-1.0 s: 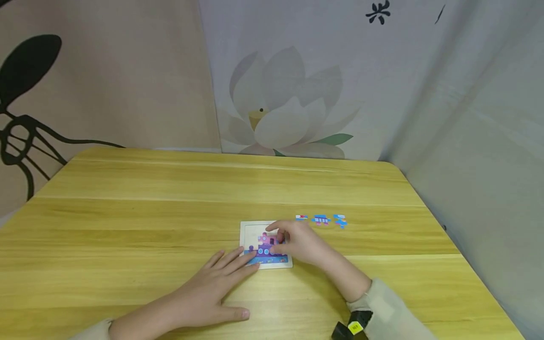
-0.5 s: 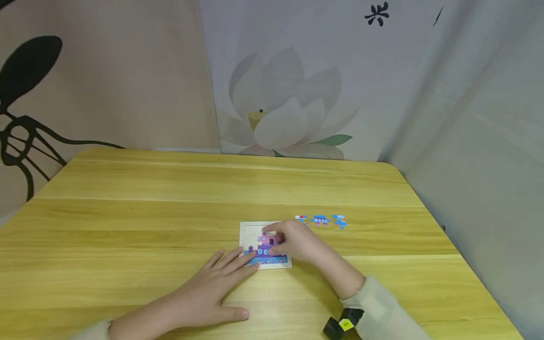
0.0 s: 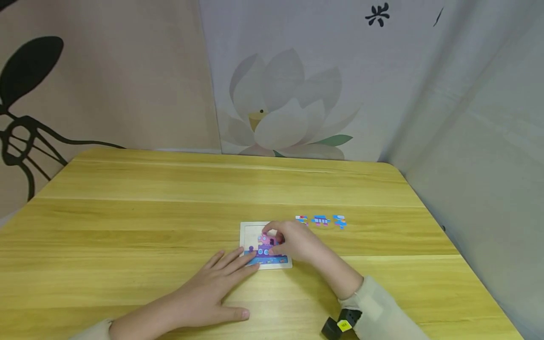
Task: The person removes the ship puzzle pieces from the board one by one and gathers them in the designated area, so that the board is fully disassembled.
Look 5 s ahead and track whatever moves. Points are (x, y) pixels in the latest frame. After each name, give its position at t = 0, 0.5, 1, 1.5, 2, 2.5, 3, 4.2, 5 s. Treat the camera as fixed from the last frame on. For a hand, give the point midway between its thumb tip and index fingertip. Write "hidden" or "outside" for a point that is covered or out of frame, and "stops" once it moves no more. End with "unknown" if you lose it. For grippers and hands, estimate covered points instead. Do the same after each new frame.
pink and purple ship cabin puzzle piece: (266, 244) (266, 242) (266, 243) (270, 240) (292, 236) (317, 235) (328, 238) stops
right hand: (261, 242) (262, 242) (263, 239) (267, 234) (287, 229) (311, 228) (323, 232) (319, 232) (301, 232)

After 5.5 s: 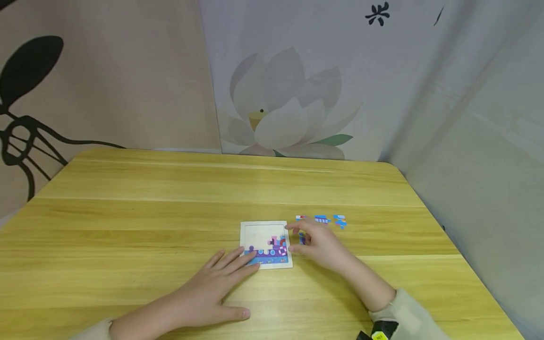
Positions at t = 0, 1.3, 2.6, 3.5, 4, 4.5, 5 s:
purple, red and blue edge puzzle piece: (278, 242) (279, 242) (279, 239) (302, 234) (323, 233) (343, 234) (346, 238)
right hand: (282, 238) (271, 246) (274, 237) (296, 231) (317, 232) (339, 233) (343, 236)

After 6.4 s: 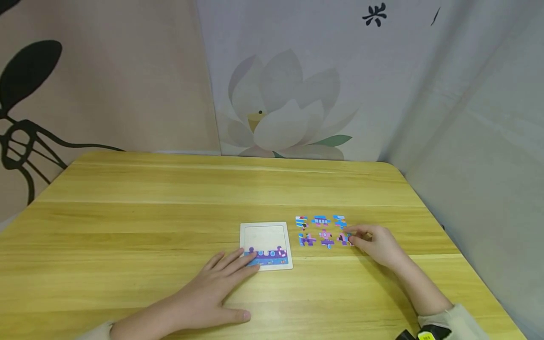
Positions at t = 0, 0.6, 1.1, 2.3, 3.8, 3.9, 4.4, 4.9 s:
left hand: (252, 288) (251, 288) (247, 275) (238, 246) unknown
right hand: (342, 235) (334, 230) (313, 237) (257, 251) (248, 255) (247, 255) (248, 255) (247, 250)

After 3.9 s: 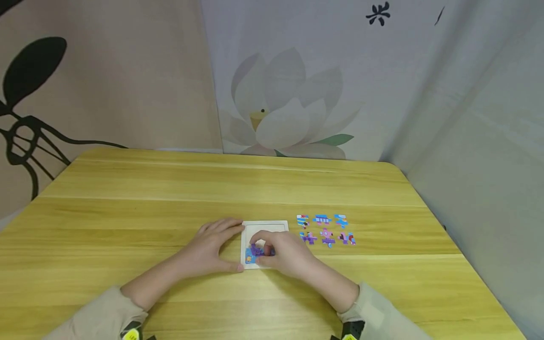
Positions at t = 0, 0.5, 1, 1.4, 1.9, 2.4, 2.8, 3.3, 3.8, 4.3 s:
blue corner puzzle piece with orange spot: (252, 255) (253, 255) (254, 253) (261, 252) (282, 251) (301, 254) (308, 256) stops
right hand: (249, 253) (249, 253) (248, 248) (255, 247) (276, 248) (295, 250) (303, 252) (304, 253) (304, 255) (294, 250)

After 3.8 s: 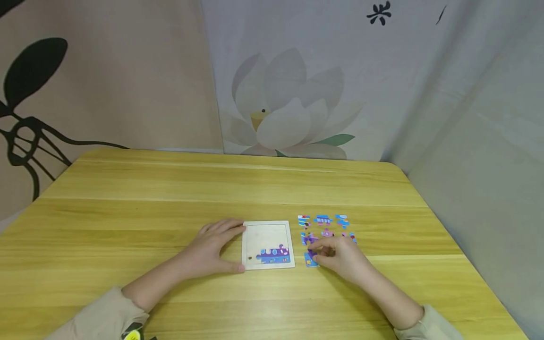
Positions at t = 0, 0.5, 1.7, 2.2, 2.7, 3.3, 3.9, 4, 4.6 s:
blue and purple porthole puzzle piece: (269, 256) (269, 256) (267, 257) (267, 257) (267, 257) (268, 256) (268, 256) (269, 255) (282, 253)
right hand: (306, 256) (296, 251) (267, 257) (267, 258) (268, 257) (269, 256) (269, 255) (269, 254) (283, 251)

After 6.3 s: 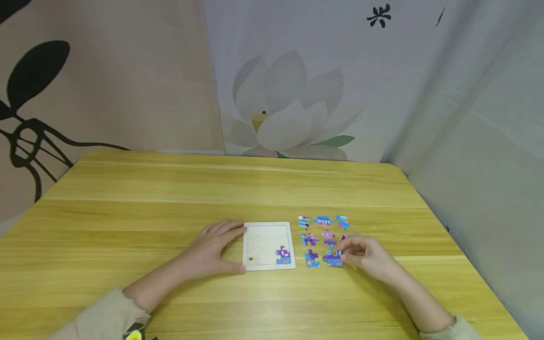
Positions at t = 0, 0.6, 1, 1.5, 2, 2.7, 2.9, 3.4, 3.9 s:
right hand: (333, 254) (332, 257) (331, 256) (314, 249) (295, 252) (278, 252) stops

